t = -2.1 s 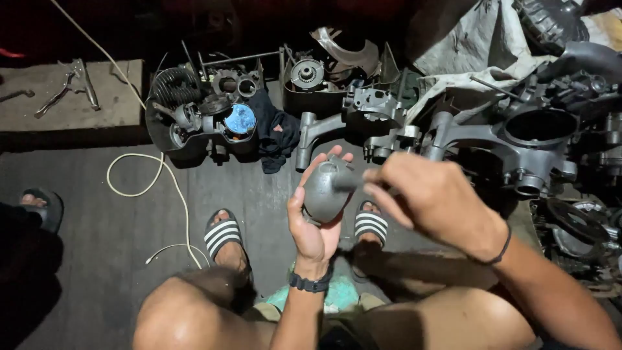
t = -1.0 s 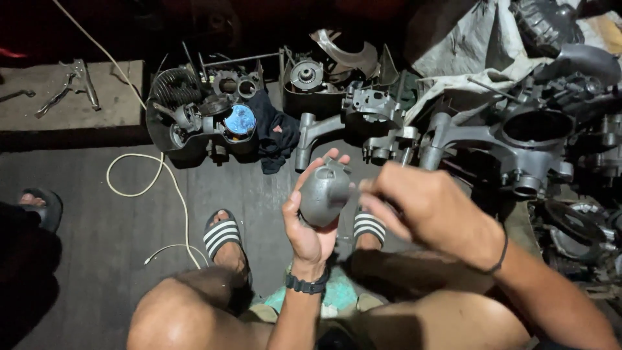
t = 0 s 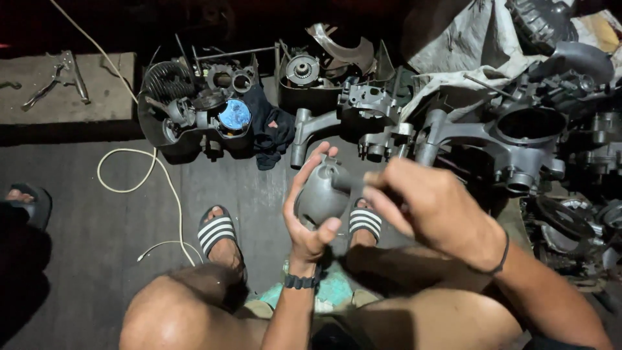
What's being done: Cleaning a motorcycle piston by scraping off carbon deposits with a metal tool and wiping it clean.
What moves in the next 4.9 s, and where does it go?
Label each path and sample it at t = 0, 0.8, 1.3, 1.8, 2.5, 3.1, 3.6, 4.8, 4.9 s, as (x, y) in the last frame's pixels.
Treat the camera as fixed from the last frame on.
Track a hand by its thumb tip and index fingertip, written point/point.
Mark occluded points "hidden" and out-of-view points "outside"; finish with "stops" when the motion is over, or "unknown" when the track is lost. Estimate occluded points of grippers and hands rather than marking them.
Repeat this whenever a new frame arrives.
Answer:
gray domed metal engine cover: (323, 192) (337, 195) (337, 199) (338, 199) (333, 195) (322, 192) (319, 191) (315, 195) (315, 195)
small dark wire brush: (354, 183) (354, 210) (364, 200) (357, 194) (352, 198) (352, 186) (343, 194) (347, 184) (335, 217)
left hand: (339, 222)/(323, 157) (361, 224)/(342, 168) (358, 218)/(343, 174) (357, 215)/(346, 174) (356, 217)/(338, 169) (324, 216)/(323, 157) (292, 194)/(317, 154) (290, 200)/(313, 159) (288, 197)/(314, 160)
right hand: (372, 194)/(382, 189) (381, 221)/(375, 205) (387, 203)/(381, 188) (387, 198)/(372, 181) (376, 205)/(369, 186) (369, 199)/(372, 187) (362, 213)/(361, 199) (366, 190)/(371, 186) (354, 224)/(352, 211)

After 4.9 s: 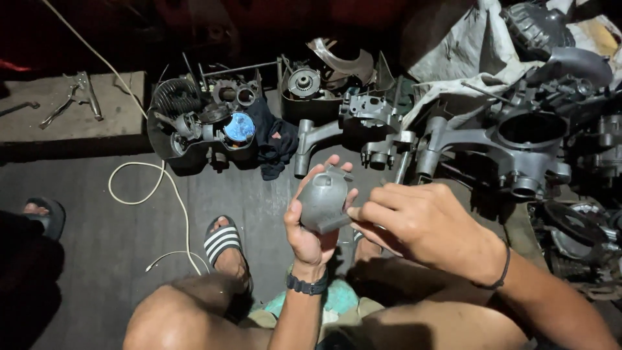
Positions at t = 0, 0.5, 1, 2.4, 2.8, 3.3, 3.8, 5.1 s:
gray domed metal engine cover: (323, 199) (327, 202) (332, 204) (330, 210) (332, 212) (332, 208) (329, 206) (331, 217)
small dark wire brush: (343, 220) (349, 213) (354, 210) (365, 196) (355, 228) (352, 223) (353, 214) (353, 238)
left hand: (297, 202)/(321, 165) (303, 206)/(327, 170) (308, 206)/(336, 172) (304, 211)/(323, 197) (308, 215)/(326, 201) (308, 212)/(326, 183) (306, 209)/(326, 168) (307, 220)/(328, 201)
right hand: (361, 225)/(359, 213) (370, 219)/(357, 201) (364, 214)/(367, 202) (369, 183)/(383, 169) (354, 223)/(367, 207) (351, 210)/(366, 201) (351, 208)/(368, 194) (351, 228)/(368, 215)

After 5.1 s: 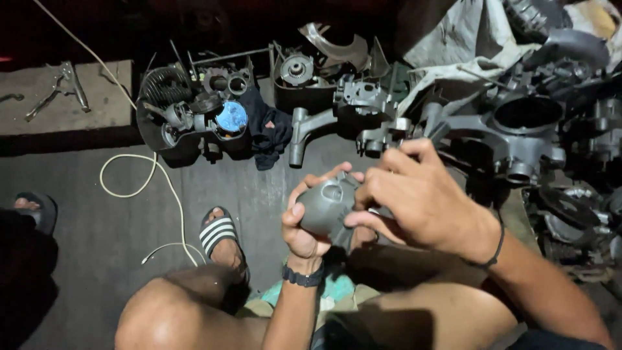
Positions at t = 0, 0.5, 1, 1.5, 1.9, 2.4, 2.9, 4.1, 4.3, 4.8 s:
small dark wire brush: (348, 226) (351, 214) (347, 209) (348, 195) (350, 186) (345, 200) (343, 203) (346, 192) (353, 176) (351, 176)
left hand: (301, 208)/(322, 189) (305, 207)/(322, 186) (304, 205)/(322, 184) (298, 202)/(318, 177) (299, 204)/(315, 175) (296, 204)/(313, 176) (299, 202)/(318, 176) (297, 201)/(315, 177) (301, 201)/(316, 174) (299, 201)/(314, 172)
right hand: (346, 215)/(363, 202) (348, 201)/(362, 193) (347, 197)/(365, 187) (348, 189)/(367, 179) (354, 178)/(369, 164) (347, 192)/(362, 178) (344, 195)/(363, 180) (347, 184)/(375, 180) (359, 164)/(378, 161) (356, 174)/(379, 167)

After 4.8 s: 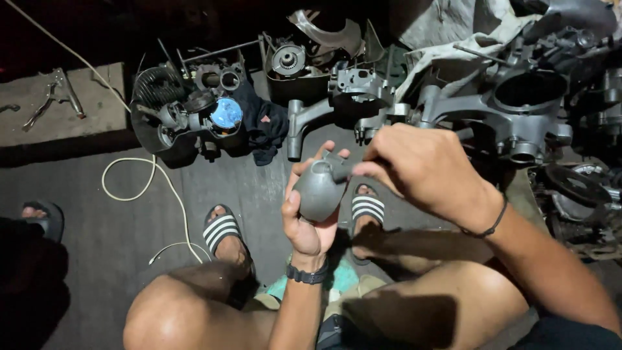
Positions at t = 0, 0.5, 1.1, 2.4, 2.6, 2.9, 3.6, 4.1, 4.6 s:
gray domed metal engine cover: (320, 189) (312, 185) (315, 180) (325, 178) (335, 178) (343, 179) (338, 185) stops
small dark wire brush: (350, 169) (344, 174) (331, 197) (350, 175) (360, 185) (375, 169) (363, 181) (363, 191) (359, 196)
left hand: (298, 196)/(313, 166) (296, 197)/(303, 161) (296, 187)/(308, 157) (298, 170)/(314, 145) (309, 169)/(324, 146) (315, 171)/(331, 144) (309, 182)/(329, 153) (312, 187)/(330, 158) (312, 182)/(331, 152)
right hand: (355, 166)/(378, 159) (358, 186)/(361, 171) (353, 213)/(346, 191) (369, 180)/(376, 186) (381, 192)/(389, 197) (393, 174)/(402, 184) (380, 187)/(386, 195) (378, 195)/(380, 204) (373, 199)/(380, 211)

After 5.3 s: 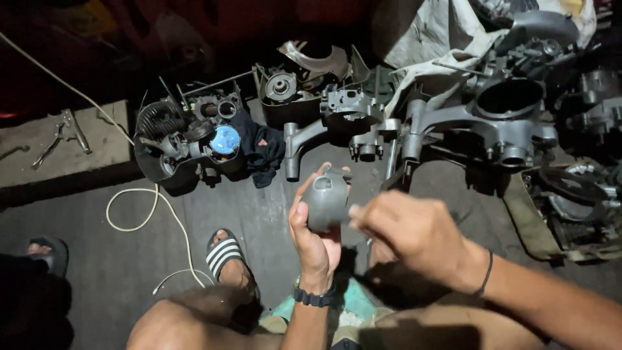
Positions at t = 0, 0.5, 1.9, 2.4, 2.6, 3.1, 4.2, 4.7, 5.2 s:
gray domed metal engine cover: (326, 199) (323, 200) (322, 199) (325, 201) (331, 204) (342, 205) (341, 204) (345, 207) (348, 208)
small dark wire brush: (344, 215) (338, 219) (342, 212) (354, 209) (357, 218) (353, 227) (358, 212) (357, 218) (354, 227)
left hand: (298, 203)/(316, 174) (295, 202)/(316, 172) (302, 204)/(318, 173) (346, 223)/(325, 170) (363, 228)/(330, 178) (376, 222)/(344, 186) (365, 217)/(344, 188) (371, 222)/(348, 190) (379, 226)/(352, 190)
right hand: (359, 217)/(363, 225) (355, 221)/(357, 225) (358, 214)/(360, 221) (360, 213)/(371, 208) (365, 220)/(371, 213) (357, 222)/(373, 217) (363, 204)/(376, 196) (359, 214)/(372, 204) (358, 222)/(370, 215)

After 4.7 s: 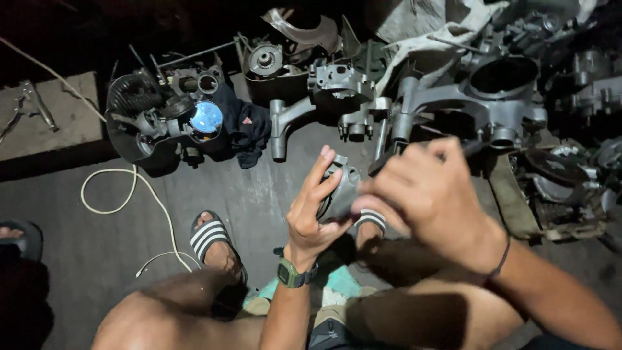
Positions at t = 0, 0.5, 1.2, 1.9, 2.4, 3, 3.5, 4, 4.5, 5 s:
gray domed metal engine cover: (339, 191) (343, 192) (345, 185) (346, 191) (345, 189) (335, 185) (329, 181) (333, 182) stops
small dark wire brush: (353, 202) (349, 211) (359, 186) (358, 193) (360, 191) (351, 201) (352, 188) (349, 196) (354, 183) (355, 188)
left hand: (365, 206)/(343, 173) (374, 210)/(347, 173) (365, 205)/(349, 172) (370, 210)/(350, 175) (369, 207)/(348, 173) (366, 202)/(335, 167) (321, 197)/(335, 147) (305, 176)/(334, 150) (307, 179)/(336, 153) (310, 179)/(338, 153)
right hand: (355, 198)/(368, 188) (353, 207)/(366, 199) (367, 184)/(376, 175) (362, 193)/(377, 184) (363, 189)/(378, 180) (354, 203)/(371, 191) (359, 192)/(371, 184) (353, 200)/(363, 187) (358, 187)/(373, 179) (361, 197)/(373, 186)

